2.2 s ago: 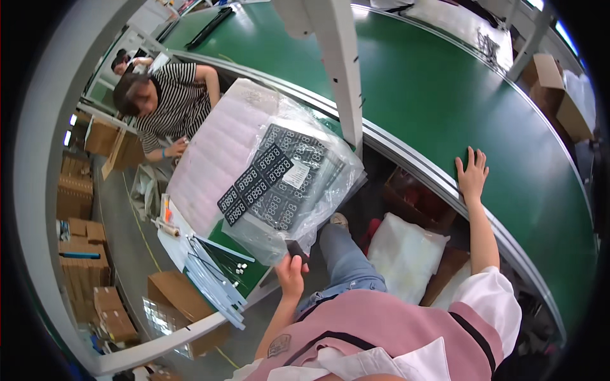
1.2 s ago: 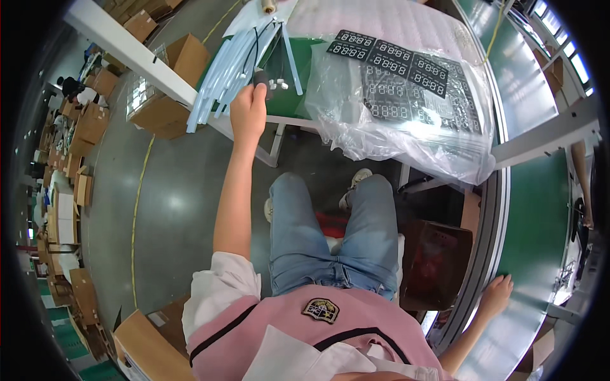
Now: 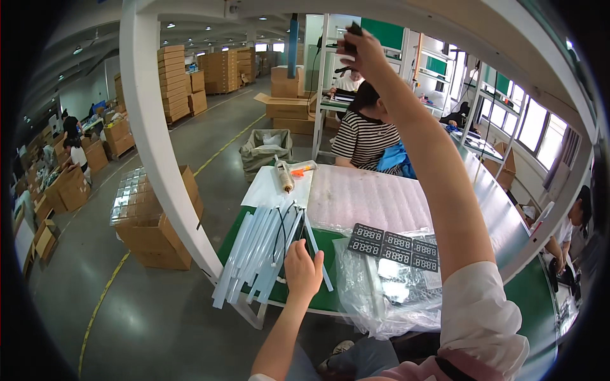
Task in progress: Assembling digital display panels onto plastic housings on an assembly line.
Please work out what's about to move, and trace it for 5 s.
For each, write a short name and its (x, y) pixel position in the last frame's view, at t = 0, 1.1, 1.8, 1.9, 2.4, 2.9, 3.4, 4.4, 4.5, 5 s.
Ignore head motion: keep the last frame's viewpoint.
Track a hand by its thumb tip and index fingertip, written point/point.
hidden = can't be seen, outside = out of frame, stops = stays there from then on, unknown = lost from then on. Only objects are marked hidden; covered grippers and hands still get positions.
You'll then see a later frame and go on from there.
black digit display sticker: (425, 263) (425, 263) (425, 263) (425, 263) (422, 259) (424, 261) (492, 303) (531, 310) (557, 305) hidden
black plastic console housing: hidden hidden (561, 276) (561, 276) (561, 276) (561, 276) (561, 276) (561, 276) (546, 297) (541, 294)
left hand: (318, 253)/(302, 242) (313, 244)/(310, 245) (394, 280)/(390, 266) (393, 278)/(391, 263) (395, 280)/(391, 265) (394, 280)/(391, 264) (448, 292)/(443, 297) (470, 327)/(468, 323) (458, 330)/(459, 327) (422, 348)/(423, 349)
right hand: (347, 32)/(346, 33) (413, 245)/(411, 228) (401, 262)/(408, 245) (401, 262)/(409, 245) (413, 253)/(419, 256) (406, 257)/(412, 253) (490, 302)/(483, 285) (536, 318)/(540, 315) (547, 315)/(557, 310) (533, 299)/(545, 283)

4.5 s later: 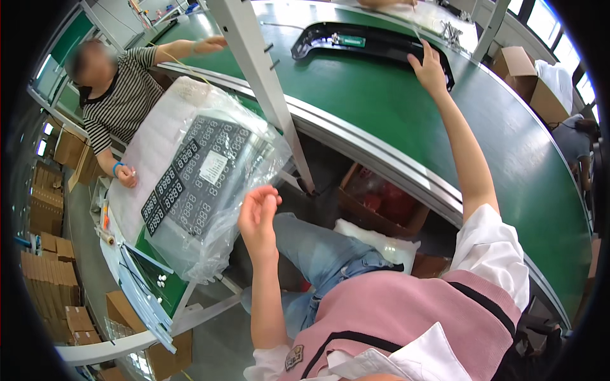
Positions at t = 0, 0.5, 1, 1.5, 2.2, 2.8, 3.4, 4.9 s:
black digit display sticker: (418, 36) (464, 45) (535, 75) (459, 75) (195, 196) (217, 214) (212, 212) (205, 219)
black plastic console housing: (376, 44) (369, 45) (469, 114) (228, 278) (195, 246) (197, 253) (199, 253) (189, 239)
left hand: (270, 196)/(272, 189) (281, 227)/(285, 225) (382, 200)/(347, 149) (227, 294)/(207, 272) (180, 232)/(167, 215) (175, 223)/(171, 228) (175, 224)/(171, 228) (204, 243)/(169, 212)
right hand: (414, 54)/(424, 40) (377, 52)/(371, 29) (517, 127)/(522, 94) (448, 125)/(455, 104) (212, 180)/(205, 173) (212, 190)/(211, 183) (210, 190)/(207, 185) (209, 197)/(205, 191)

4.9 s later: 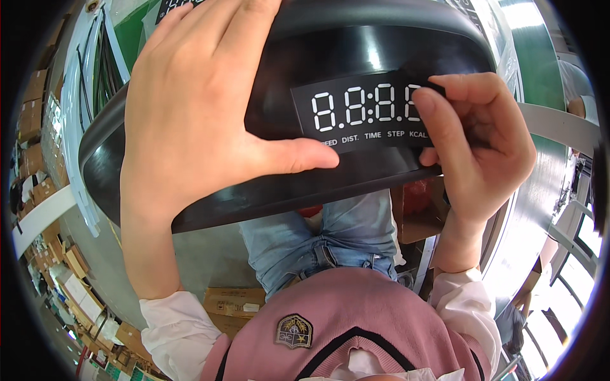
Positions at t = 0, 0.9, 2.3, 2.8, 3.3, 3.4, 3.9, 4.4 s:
sheet of display stickers: outside outside outside outside outside outside (379, 0) outside
black plastic console housing: (286, 119) (292, 121) outside outside outside hidden hidden hidden
left hand: (295, 137)/outside (342, 153)/outside unknown
right hand: (425, 95)/(434, 79) (418, 93)/(437, 93) (528, 245)/(586, 262) (405, 170)/(422, 139) (442, 153)/(446, 108) (435, 113)/(439, 81) (403, 60)/(413, 25) (390, 66)/(403, 30)

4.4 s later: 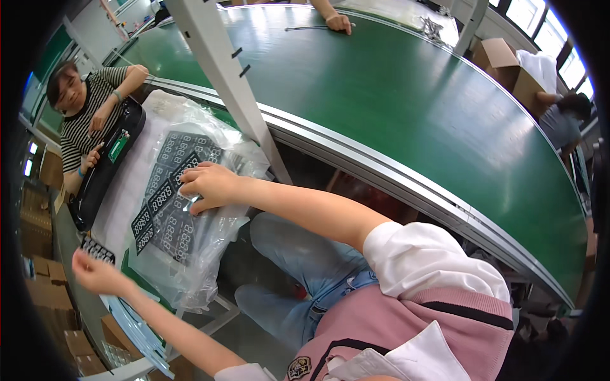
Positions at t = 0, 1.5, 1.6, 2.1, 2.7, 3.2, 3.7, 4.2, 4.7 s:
left hand: (79, 250)/(76, 251) (285, 330)/(282, 324) (291, 321)/(287, 315) outside outside outside outside outside/(301, 375) (295, 265)/(292, 266)

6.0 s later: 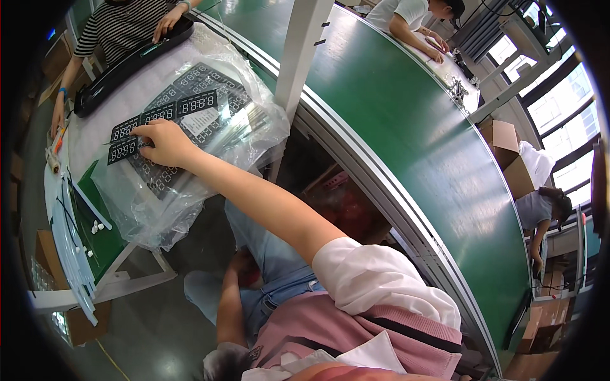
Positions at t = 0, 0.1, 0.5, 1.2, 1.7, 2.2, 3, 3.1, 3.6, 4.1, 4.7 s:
left hand: (255, 257)/(254, 251) (251, 257)/(251, 253) (252, 252)/(252, 253) (251, 251)/(251, 250) (255, 251)/(255, 251) (255, 251)/(253, 251) (255, 241)/(253, 242) (255, 244)/(255, 244) (254, 249)/(251, 248) (254, 251)/(253, 251) (246, 255)/(245, 255)
right hand: (145, 152)/(135, 133) (141, 156)/(133, 138) (147, 150)/(138, 134) (147, 152)/(137, 135) (150, 151)/(142, 135) (150, 146)/(140, 129) (152, 145)/(143, 123) (152, 147)/(144, 125) (153, 143)/(147, 117) (159, 151)/(149, 119) (151, 160)/(140, 126)

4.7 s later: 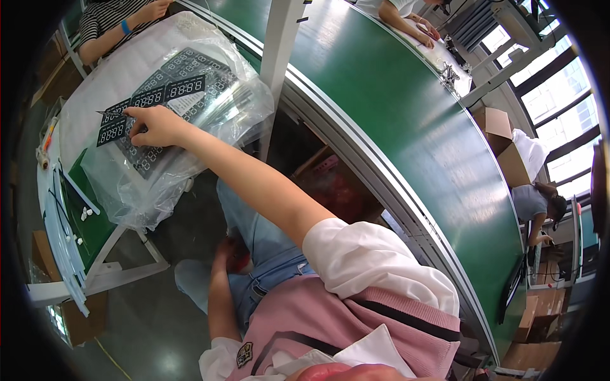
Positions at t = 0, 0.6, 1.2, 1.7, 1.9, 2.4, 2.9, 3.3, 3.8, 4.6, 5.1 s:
black digit display sticker: (114, 112) (136, 102) (478, 238) (511, 255) (518, 213) (581, 240) (239, 21) (180, 81) (199, 60) (176, 162) (178, 161)
black plastic console housing: (512, 288) (512, 288) (512, 288) (516, 277) (521, 252) (506, 203) (159, 142) (174, 209) (167, 198) (177, 211) (180, 213)
left hand: (237, 242)/(236, 242) (247, 245)/(245, 238) (239, 241)/(240, 234) (248, 254)/(252, 241) (215, 232)/(220, 219) (203, 204)/(195, 177) (107, 242)/(64, 223) (155, 169)/(129, 139) (166, 150)/(131, 132) (139, 114)/(138, 145) (138, 115)/(136, 151)
right hand: (138, 143)/(128, 110) (161, 148)/(145, 105) (504, 280)/(519, 288) (502, 269)/(514, 260) (506, 229)/(520, 218) (549, 247)/(564, 239) (280, 46)/(263, 42) (186, 94)/(199, 82) (195, 76)/(203, 75) (182, 138)/(184, 133) (183, 140)/(186, 136)

